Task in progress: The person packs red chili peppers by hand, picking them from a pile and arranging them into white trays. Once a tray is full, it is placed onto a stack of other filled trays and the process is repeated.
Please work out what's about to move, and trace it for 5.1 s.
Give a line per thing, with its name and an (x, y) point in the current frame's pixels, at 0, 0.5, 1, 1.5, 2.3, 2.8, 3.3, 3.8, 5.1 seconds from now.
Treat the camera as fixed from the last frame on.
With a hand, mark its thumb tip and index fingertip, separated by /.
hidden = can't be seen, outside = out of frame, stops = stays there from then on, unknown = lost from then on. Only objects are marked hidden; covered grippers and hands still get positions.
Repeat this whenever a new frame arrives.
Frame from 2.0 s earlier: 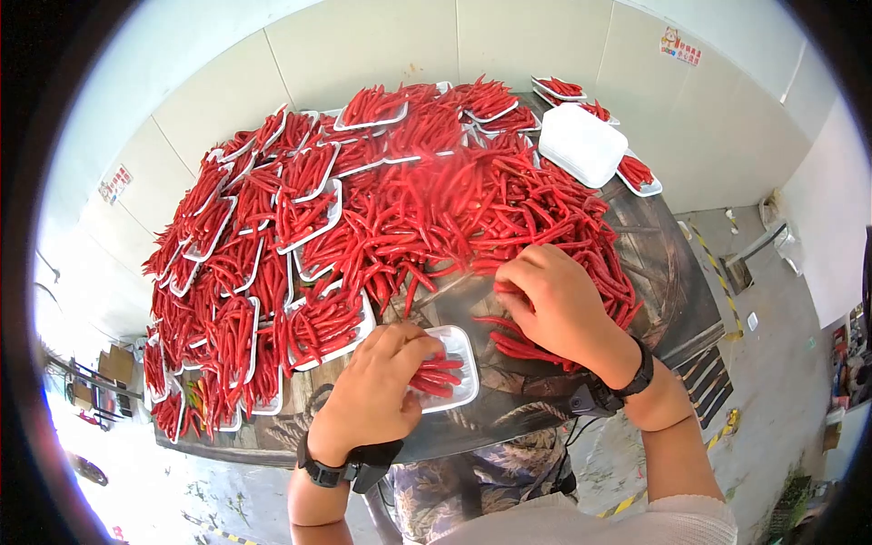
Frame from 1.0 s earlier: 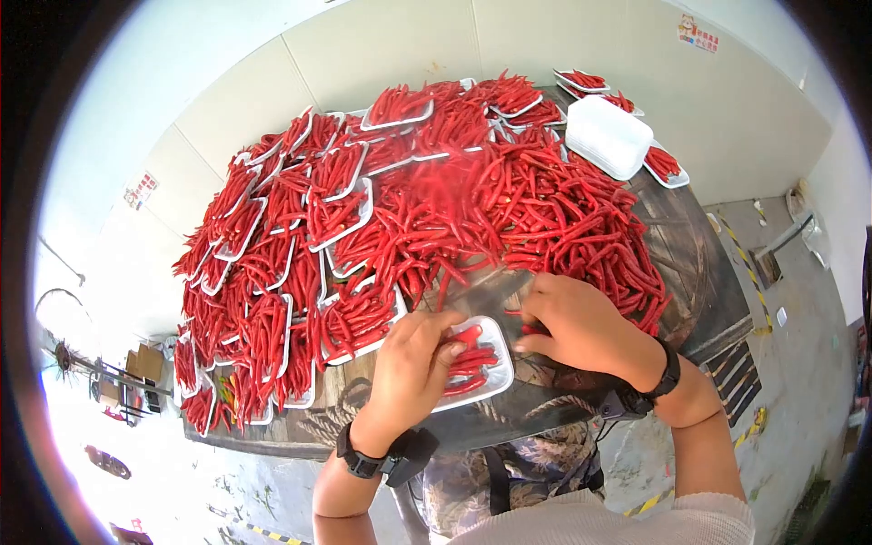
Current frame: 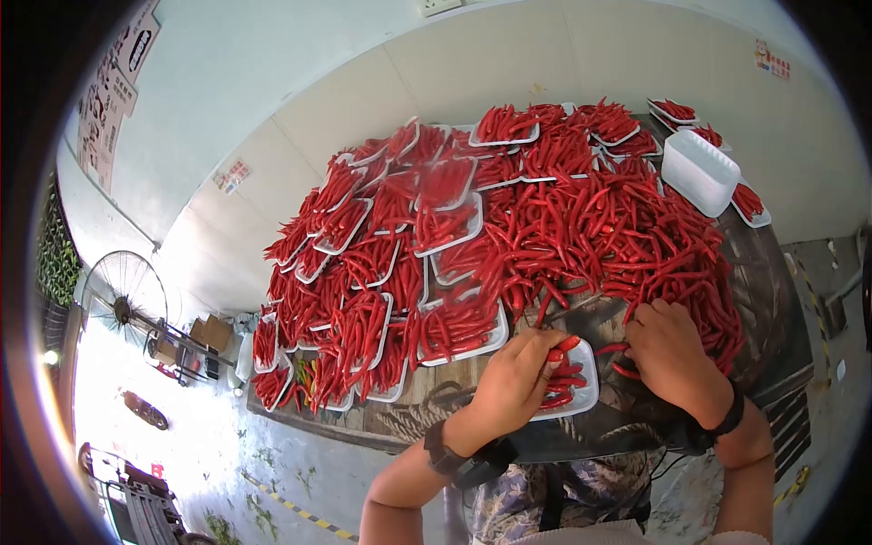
bunch of red chili peppers: (561, 349) (544, 346) (551, 339) (551, 345) (543, 349) (546, 350) (547, 354) (541, 361) (548, 348)
left hand: (554, 359)/(561, 335) (547, 351)/(548, 328) (551, 358)/(552, 333) (555, 359)/(550, 336) (535, 361)/(537, 339) (538, 364)/(534, 341) (538, 383)/(543, 360) (543, 375)/(541, 346) (550, 356)/(548, 339)
right hand: (630, 354)/(635, 340) (602, 349)/(602, 330) (627, 357)/(634, 338) (620, 375)/(618, 361) (586, 351)/(588, 338) (639, 285)/(649, 279) (622, 307)/(626, 294) (599, 332)/(601, 315) (641, 299)/(640, 287)

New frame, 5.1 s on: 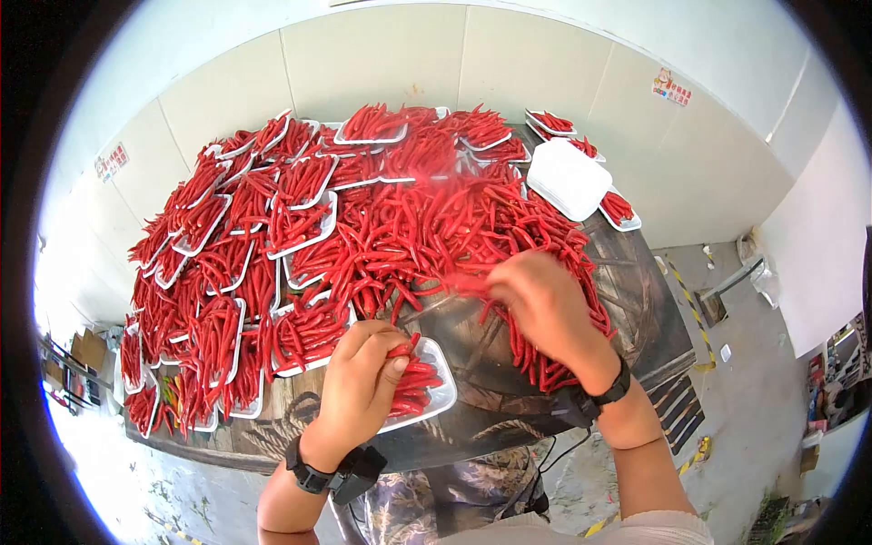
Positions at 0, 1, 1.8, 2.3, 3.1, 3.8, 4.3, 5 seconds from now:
bunch of red chili peppers: (403, 352) (383, 345) (378, 351) (403, 374) (437, 416) (448, 429) stops
left hand: (406, 359)/(402, 342) (390, 343)/(391, 339) (393, 351)/(386, 339) (413, 379)/(413, 367) (451, 426)/(453, 409) (455, 427)/(463, 410) (458, 408)/(467, 389) (454, 418)/(463, 403)
right hand: (499, 298)/(498, 286) (459, 362)/(452, 347) (549, 277)/(551, 272) (435, 412)/(443, 400) (594, 318)/(601, 312) (553, 347)/(570, 338) (508, 406)/(519, 402) (555, 332)/(565, 336)

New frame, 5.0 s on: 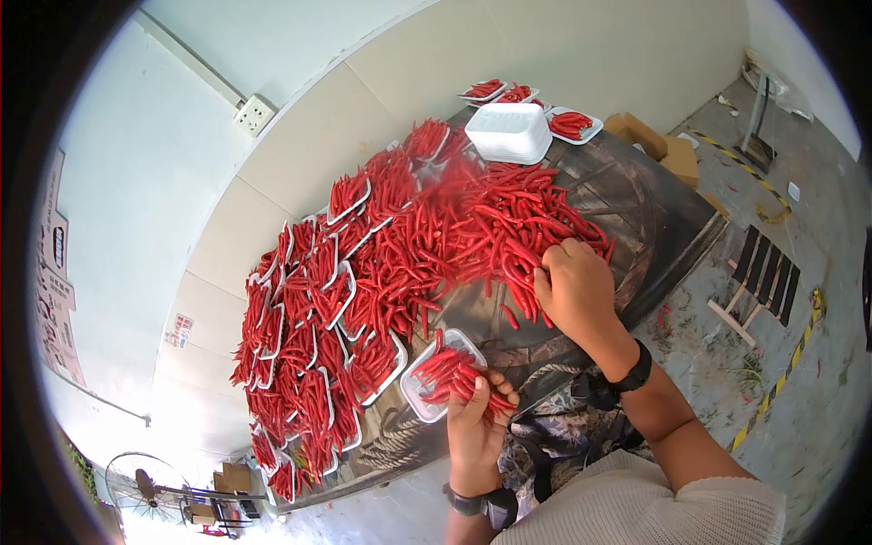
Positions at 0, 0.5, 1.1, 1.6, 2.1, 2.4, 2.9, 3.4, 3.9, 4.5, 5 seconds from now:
bunch of red chili peppers: (480, 390) (455, 400) (456, 416) (456, 418) (456, 422) (449, 417) (440, 418) (440, 417) (424, 379) (443, 364) (432, 367)
left hand: (475, 383)/(480, 369) (450, 393)/(450, 376) (456, 407)/(456, 392) (465, 416)/(457, 395) (460, 417)/(456, 400) (448, 411)/(451, 395) (435, 412)/(432, 397) (429, 414)/(429, 395) (412, 384)/(401, 361) (441, 383)/(428, 340) (447, 386)/(421, 339)
right hand: (538, 274)/(549, 273) (484, 370)/(497, 362) (489, 400)/(483, 395) (495, 324)/(502, 305) (519, 285)/(528, 278) (494, 331)/(502, 320) (498, 325)/(500, 308) (452, 412)/(446, 401) (481, 378)/(477, 370) (465, 375)/(447, 343) (450, 375)/(437, 357)

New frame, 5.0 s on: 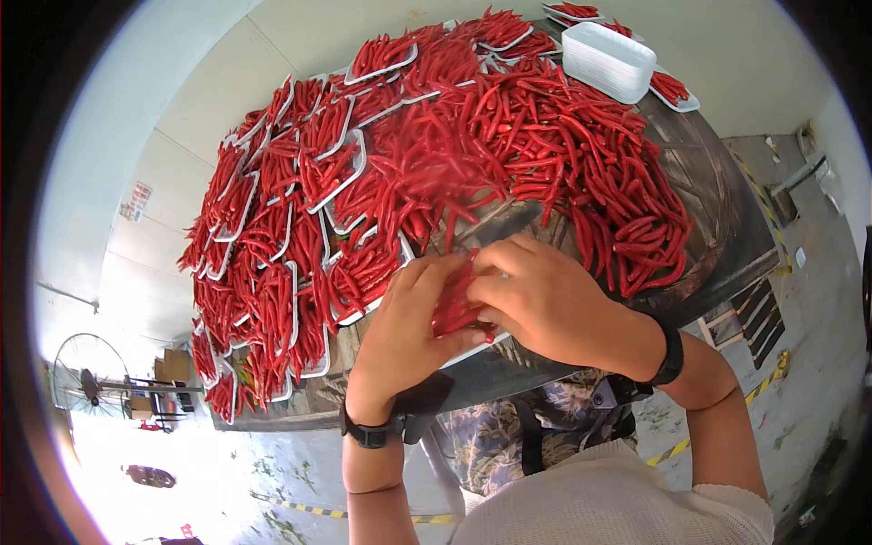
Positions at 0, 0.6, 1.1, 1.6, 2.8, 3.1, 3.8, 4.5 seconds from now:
white foam tray of chilies: (461, 305) (461, 305) (461, 305) (461, 305) (461, 305) (456, 313) (507, 293) (720, 164)
bunch of red chili peppers: (458, 300) (452, 311) (452, 311) (452, 311) (452, 311) (452, 310) (507, 294) (719, 160)
left hand: (475, 331)/(458, 259) (466, 361)/(436, 256) (461, 349)/(430, 270) (466, 344)/(433, 271) (453, 347)/(431, 277) (425, 322)/(384, 259) (382, 283)/(342, 242) (388, 279)/(353, 240)
right hand: (489, 319)/(480, 292) (478, 332)/(470, 305) (475, 338)/(449, 285) (472, 330)/(447, 282) (476, 342)/(447, 275) (483, 357)/(437, 263) (540, 338)/(500, 251) (711, 189)/(730, 150)

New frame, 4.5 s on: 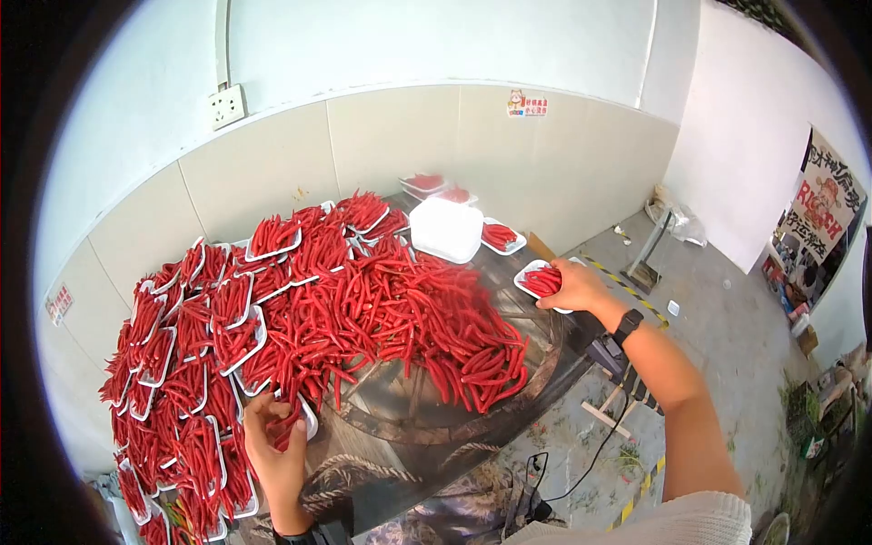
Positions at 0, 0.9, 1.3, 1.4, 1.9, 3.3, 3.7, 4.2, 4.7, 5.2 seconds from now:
white foam tray of chilies: (545, 283) (523, 272) stops
empty white foam tray: (447, 228) (447, 228) (441, 229) (440, 228) (445, 192) (378, 436) stops
bunch of red chili peppers: (544, 281) (526, 270) stops
small bunch of red chili peppers: hidden hidden hidden hidden hidden (422, 362) (326, 421) (319, 409) (344, 389) (342, 399)
left hand: (298, 426)/(268, 396) (306, 428)/(277, 398) (307, 427)/(278, 401) (307, 427)/(278, 401) (301, 425)/(274, 401) (374, 445)/(355, 414) (350, 434)/(338, 414) (330, 411)/(336, 406) (359, 398)/(358, 391) (348, 401)/(352, 391)
right hand: (540, 306)/(552, 268) (481, 228)/(485, 213) (455, 233)/(460, 230) (455, 230)/(460, 228) (462, 207)/(467, 207) (428, 373)/(420, 352) (345, 407)/(343, 401) (420, 297)/(428, 296) (365, 399)/(360, 382) (417, 322)/(415, 317)

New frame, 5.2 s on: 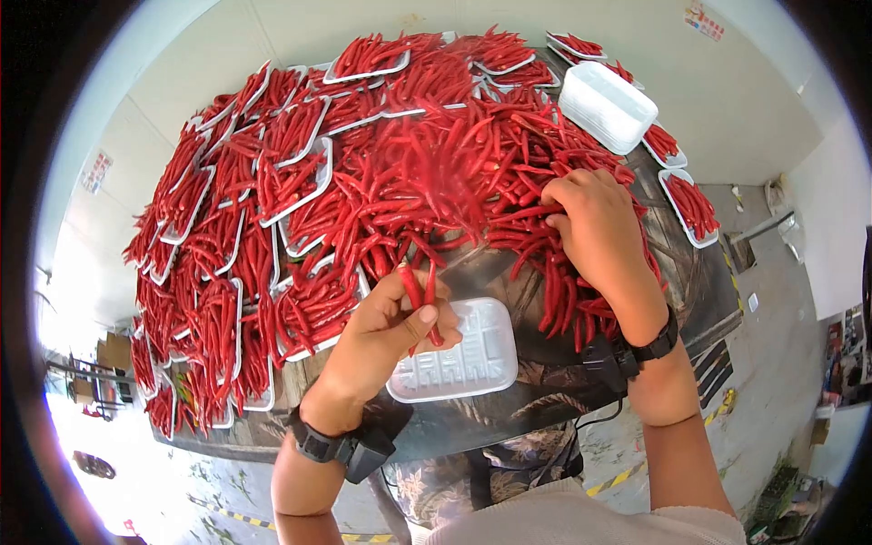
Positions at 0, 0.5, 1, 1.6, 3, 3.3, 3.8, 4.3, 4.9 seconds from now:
small bunch of red chili peppers: (420, 297) (412, 296) (386, 282) (378, 279) (364, 277) (416, 298) (400, 294) (393, 289) (417, 304)
left hand: (429, 304)/(437, 287) (426, 301)/(435, 288) (401, 281)/(414, 282) (384, 274)/(401, 272) (387, 278)/(394, 271) (431, 304)/(438, 295) (420, 306)/(421, 287) (410, 299)/(412, 284) (436, 314)/(437, 297)
right hand: (554, 212)/(554, 205) (521, 210)/(527, 188) (467, 285)/(469, 267) (490, 265)/(486, 249) (457, 293)/(461, 273) (448, 316)/(453, 280) (524, 201)/(521, 184) (528, 205)/(535, 194) (458, 290)/(455, 273)

